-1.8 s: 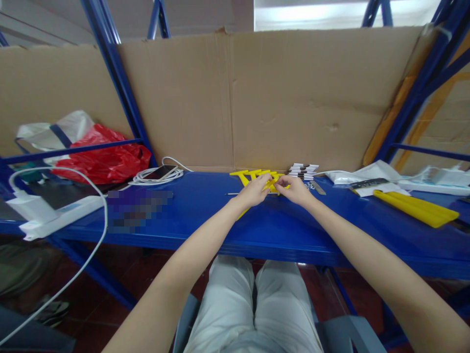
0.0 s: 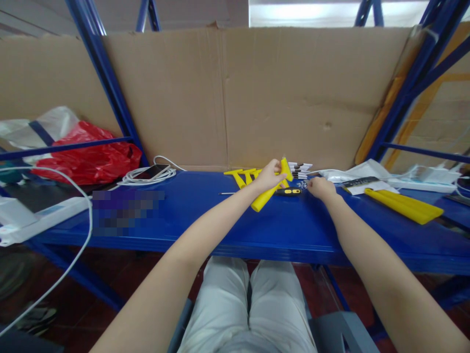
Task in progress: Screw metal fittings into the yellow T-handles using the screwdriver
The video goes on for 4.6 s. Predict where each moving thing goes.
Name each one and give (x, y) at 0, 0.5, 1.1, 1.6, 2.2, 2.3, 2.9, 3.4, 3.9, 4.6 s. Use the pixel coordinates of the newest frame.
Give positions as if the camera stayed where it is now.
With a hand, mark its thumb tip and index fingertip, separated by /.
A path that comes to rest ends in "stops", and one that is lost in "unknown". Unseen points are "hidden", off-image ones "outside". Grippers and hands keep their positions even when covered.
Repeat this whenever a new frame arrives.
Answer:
yellow T-handle scraper: (270, 191) (305, 185) (277, 185) (251, 185) (265, 184) (264, 184) (263, 185) (265, 185) (266, 184) (268, 185)
left hand: (287, 175)/(284, 168) (311, 174)/(312, 172) unknown
right hand: (308, 185)/(308, 188) (323, 182)/(321, 181) (319, 183)/(316, 184) (307, 192)/(300, 193) (308, 191)/(299, 190) (308, 190)/(298, 189) (309, 190)/(300, 188) (308, 192)/(299, 189) (285, 182)/(287, 188) (278, 183)/(283, 187)

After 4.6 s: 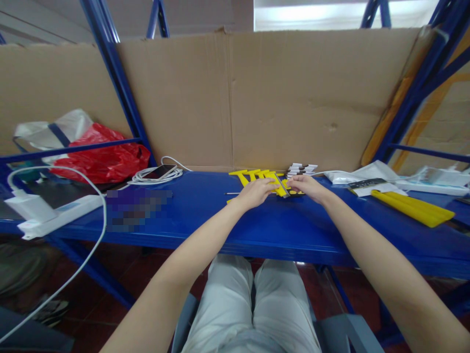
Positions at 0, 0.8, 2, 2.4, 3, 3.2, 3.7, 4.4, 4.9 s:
thin metal blade: (283, 186) (286, 184) (321, 180) (317, 186) (316, 186) (316, 186) (315, 187) hidden hidden
small yellow clamp plate: hidden hidden hidden hidden hidden hidden (281, 184) (284, 184) (298, 173)
left hand: (270, 190)/(280, 187) (269, 189)/(279, 185) (267, 189)/(277, 186) (267, 189)/(277, 186) (268, 190)/(278, 187) (268, 190)/(278, 187) (269, 190)/(278, 187) (269, 190)/(283, 184) (268, 189)/(280, 177)
right hand: (283, 183)/(288, 187) (284, 184)/(291, 187) (321, 181)/(320, 188) (318, 185)/(320, 194) unknown

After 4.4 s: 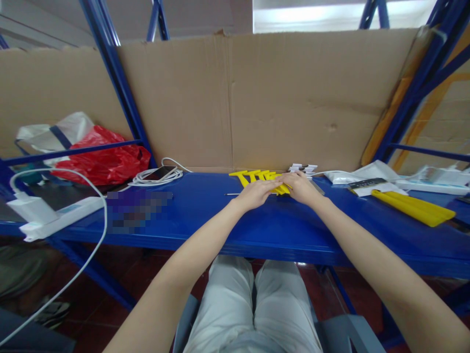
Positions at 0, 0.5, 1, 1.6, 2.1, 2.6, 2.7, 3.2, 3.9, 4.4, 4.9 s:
yellow T-handle scraper: (276, 186) (275, 186) (275, 186) (275, 186) (274, 186) (273, 183) (275, 181) (286, 177) (292, 192) stops
small yellow clamp plate: (284, 184) (298, 173) (295, 183) (293, 185) hidden hidden hidden hidden hidden hidden hidden
left hand: (269, 191)/(283, 184) (268, 190)/(280, 177) (267, 190)/(280, 178) (268, 190)/(281, 178) (271, 194)/(281, 175) (267, 192)/(276, 176) (266, 191)/(276, 176) (269, 191)/(277, 178) (279, 199)/(291, 179) (294, 221)/(303, 193) (296, 223)/(302, 198)
right hand: (285, 183)/(273, 180) (298, 176)/(296, 170) (296, 183)/(294, 181) (295, 185)/(292, 185) (281, 180)/(277, 175) (282, 180)/(277, 172) (287, 175)/(283, 167) (307, 168)/(304, 163) (305, 169)/(301, 167) (304, 171)/(300, 168) (300, 171)/(299, 171)

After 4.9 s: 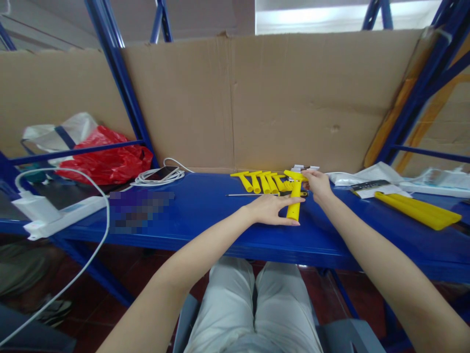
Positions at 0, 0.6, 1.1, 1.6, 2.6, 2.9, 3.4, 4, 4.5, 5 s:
yellow T-handle scraper: (295, 196) (254, 176) (239, 181) stops
left hand: (298, 225)/(304, 199) (267, 188)/(260, 174) (248, 188)/(243, 182) unknown
right hand: (302, 173)/(301, 172) (291, 174)/(291, 171) (291, 178)/(289, 172) (290, 179)/(289, 173) stops

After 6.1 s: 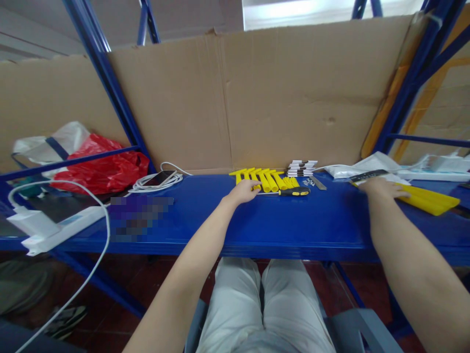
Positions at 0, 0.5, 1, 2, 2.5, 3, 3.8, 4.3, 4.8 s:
yellow T-handle scraper: (415, 199) (393, 191) (317, 169) (292, 197) (287, 189) (278, 184) (238, 174) (235, 176) (235, 182)
black and white card sleeve: (369, 177) (353, 179) (303, 157) (273, 172) (270, 176) (267, 177) (265, 181) (270, 175) (300, 161)
left hand: (257, 189)/(263, 184) (257, 188)/(264, 183) (269, 186)/(268, 170) (279, 180)/(277, 174) (269, 169)/(267, 170) (254, 158)/(259, 161) (242, 170)/(227, 163) (233, 168)/(217, 163) (235, 169)/(234, 165)
right hand: (339, 174)/(352, 170) (355, 187)/(358, 181) (307, 168)/(308, 166) (280, 178)/(284, 173) (282, 176)/(282, 175) (279, 176)/(284, 178) (278, 178)/(285, 180) (281, 173)/(288, 176) (308, 161)/(316, 162)

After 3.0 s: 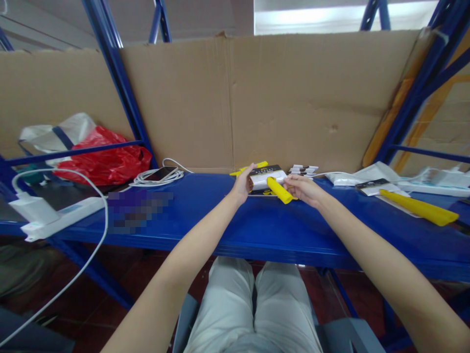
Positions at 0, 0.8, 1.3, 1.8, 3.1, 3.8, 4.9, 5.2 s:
yellow T-handle scraper: (277, 187) (239, 174) (236, 176) (235, 183) (244, 187) (244, 190) (239, 189) (239, 189)
black and yellow screwdriver: (280, 196) (280, 196) (280, 196) (280, 196) (280, 196) (282, 196) (304, 173) (305, 172)
black and white card sleeve: (267, 179) (265, 183) (270, 177) (301, 166) stops
left hand: (256, 160)/(260, 163) (243, 171)/(228, 164) (234, 168)/(219, 162) (236, 169)/(235, 165) (248, 173)/(248, 169) (253, 171)/(260, 175) (243, 170)/(250, 173) (243, 171)/(251, 173)
right hand: (279, 180)/(284, 182) (278, 181)/(284, 184) (281, 177)/(288, 180) (309, 167)/(317, 168) (314, 166)/(316, 162) (291, 201)/(286, 197) (317, 178)/(312, 172) (318, 178)/(313, 171)

